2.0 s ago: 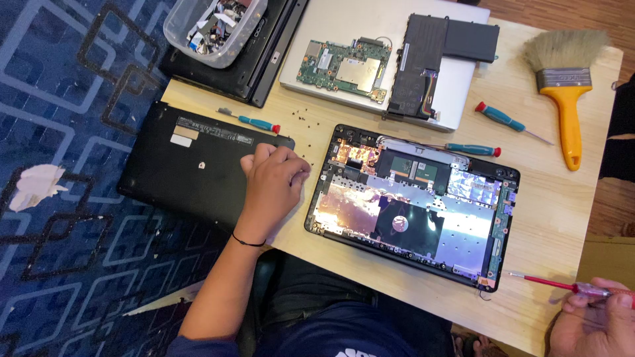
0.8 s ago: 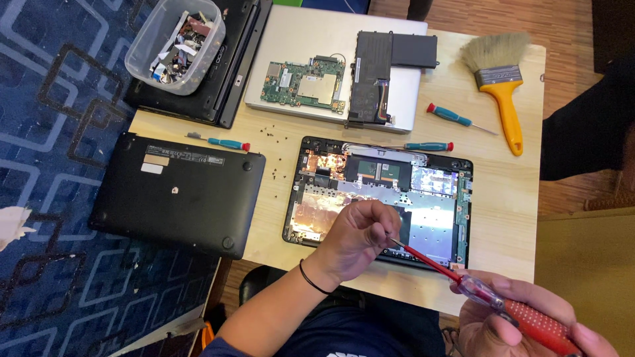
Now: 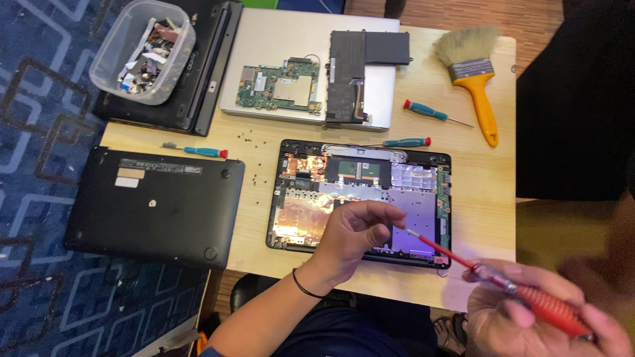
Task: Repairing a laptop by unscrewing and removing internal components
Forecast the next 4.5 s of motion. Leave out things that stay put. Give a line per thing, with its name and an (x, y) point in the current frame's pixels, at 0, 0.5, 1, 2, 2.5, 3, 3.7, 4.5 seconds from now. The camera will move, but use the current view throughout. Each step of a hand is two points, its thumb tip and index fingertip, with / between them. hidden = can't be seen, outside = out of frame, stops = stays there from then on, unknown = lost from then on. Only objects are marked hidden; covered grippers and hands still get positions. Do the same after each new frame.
red-handled screwdriver: (511, 288) (545, 248) (530, 224) (495, 202) (484, 196) (486, 199) (488, 199) (479, 206)
tiny screw: (405, 229) (459, 228) (459, 209) hidden hidden hidden hidden hidden
left hand: (387, 233)/(401, 216) (422, 249)/(433, 245) (414, 207)/(432, 210) (485, 214)/(477, 199) (471, 206)/(476, 198) (480, 215)/(480, 194) (469, 206)/(490, 188) (477, 214)/(481, 200)
right hand: (522, 300)/(506, 293) (550, 253)/(599, 241) (534, 228)/(572, 216) (491, 208)/(509, 179) (495, 203)/(483, 185) (482, 194)/(487, 185) (479, 206)/(487, 196) (478, 207)/(488, 198)

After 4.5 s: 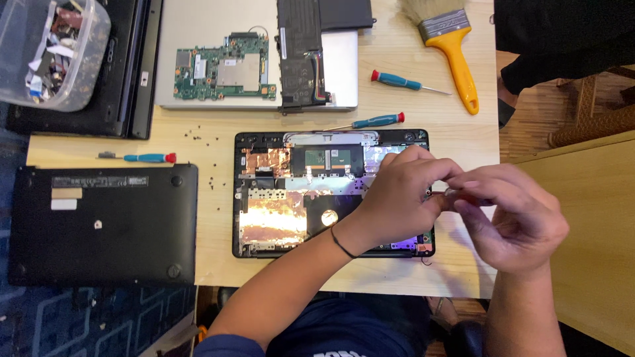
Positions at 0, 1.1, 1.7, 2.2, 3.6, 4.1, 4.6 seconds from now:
red-handled screwdriver: (456, 197) (488, 190) (490, 199) (488, 111) (455, 174) (464, 167) (474, 151)
tiny screw: hidden hidden hidden (328, 148) (359, 150) (365, 152) (363, 141)
left hand: (457, 200)/(461, 184) (216, 187)/(218, 182) (212, 188)/(211, 189) (326, 151)/(309, 146) (355, 149)/(355, 147) (362, 154)/(362, 150) (361, 145)/(367, 129)
right hand: (456, 199)/(466, 187) (496, 189)/(496, 184) (480, 195)/(489, 190) (483, 105)/(559, 79) (451, 182)/(522, 189) (459, 171)/(528, 168) (473, 150)/(548, 143)

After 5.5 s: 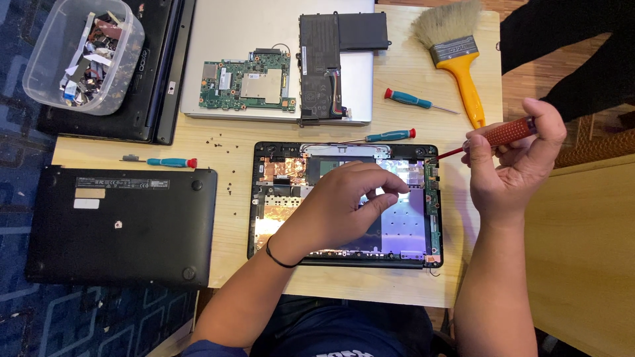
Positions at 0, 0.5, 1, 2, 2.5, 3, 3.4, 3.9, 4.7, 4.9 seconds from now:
red-handled screwdriver: (493, 137) (490, 139) (488, 138) (484, 136) (482, 141) (481, 137) (481, 138) (477, 135) (472, 137) (473, 141)
left hand: (396, 200)/(403, 193) (396, 200)/(404, 192) (411, 188)/(419, 185) (456, 155)/(466, 126) (450, 155)/(476, 120) (455, 152)/(476, 102) (453, 153)/(474, 95) (455, 152)/(475, 86) (445, 154)/(472, 102) (458, 156)/(472, 107)
right hand: (477, 131)/(525, 107) (474, 135)/(516, 110) (472, 135)/(511, 110) (467, 137)/(512, 104) (460, 140)/(497, 115) (460, 143)/(477, 114) (462, 142)/(476, 116) (470, 137)/(486, 113) (469, 136)/(475, 117) (468, 134)/(476, 125)

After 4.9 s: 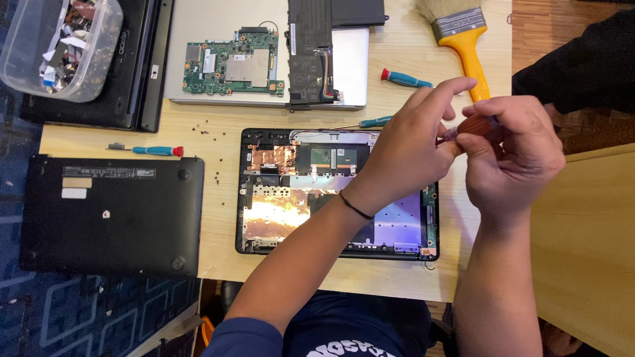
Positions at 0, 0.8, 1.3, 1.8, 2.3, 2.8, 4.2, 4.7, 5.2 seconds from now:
red-handled screwdriver: (471, 127) (476, 121) (516, 104) (517, 105) (532, 108) (526, 108) (523, 120) (481, 195) (421, 243)
black L-shaped laptop battery: (316, 44) (316, 44) (335, 16) (347, 25) (361, 34) (387, 181) stops
left hand: (456, 143)/(473, 89) (386, 81)/(397, 44) (326, 39)/outside (344, 49)/outside (356, 69)/outside (354, 199)/(391, 164) (358, 198)/(388, 168) (356, 199)/(376, 171) (357, 196)/(376, 176)
right hand: (467, 119)/(475, 109) (463, 116)/(501, 91) (534, 82)/(582, 73) (534, 84)/(584, 71) (562, 90)/(593, 84) (557, 87)/(587, 82) (541, 94)/(582, 59) (457, 209)/(460, 184) (408, 250)/(415, 218)

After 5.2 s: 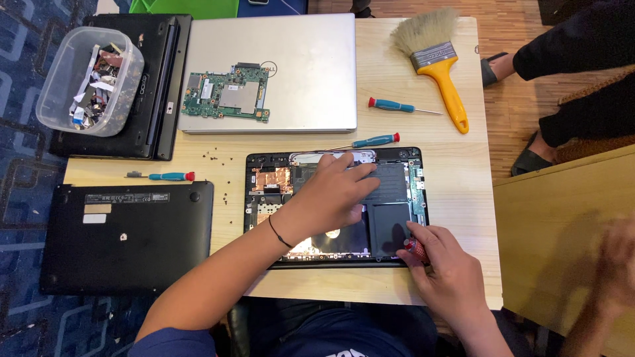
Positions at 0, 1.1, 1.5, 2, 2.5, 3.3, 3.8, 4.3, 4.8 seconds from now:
red-handled screwdriver: (417, 248) (416, 267) (414, 269) (414, 269) (413, 256) (419, 272) (426, 268) (431, 268) (408, 203)
black L-shaped laptop battery: (379, 192) (372, 193) (366, 195) (367, 191) (369, 192) (369, 188) stops
left hand: (355, 208)/(370, 188) (336, 213)/(337, 177) (315, 211)/(310, 175) (318, 210)/(316, 176) (319, 207)/(318, 178) (320, 203)/(316, 179) (320, 201)/(309, 182) (322, 205)/(320, 179) (314, 202)/(319, 178)
right hand: (406, 255)/(409, 225) (404, 257)/(412, 241) (406, 261)/(409, 242) (407, 264)/(405, 241) (407, 258)/(403, 226) (410, 263)/(411, 239) (418, 260)/(418, 243) (419, 251)/(418, 233) (405, 206)/(402, 176)

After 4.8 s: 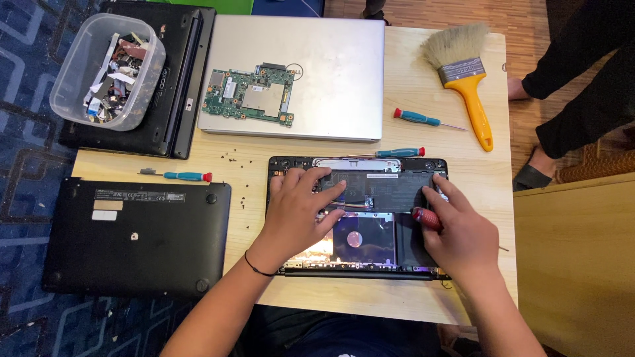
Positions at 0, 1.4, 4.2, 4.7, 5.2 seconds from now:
red-handled screwdriver: (430, 219) (448, 221) hidden (534, 235) hidden
left hand: (336, 212)/(343, 188) (341, 205)/(335, 173) (228, 216)/(230, 207) (217, 219)/(233, 212) (222, 249)/(232, 245)
right hand: (427, 222)/(426, 191) (438, 209)/(440, 186) unknown

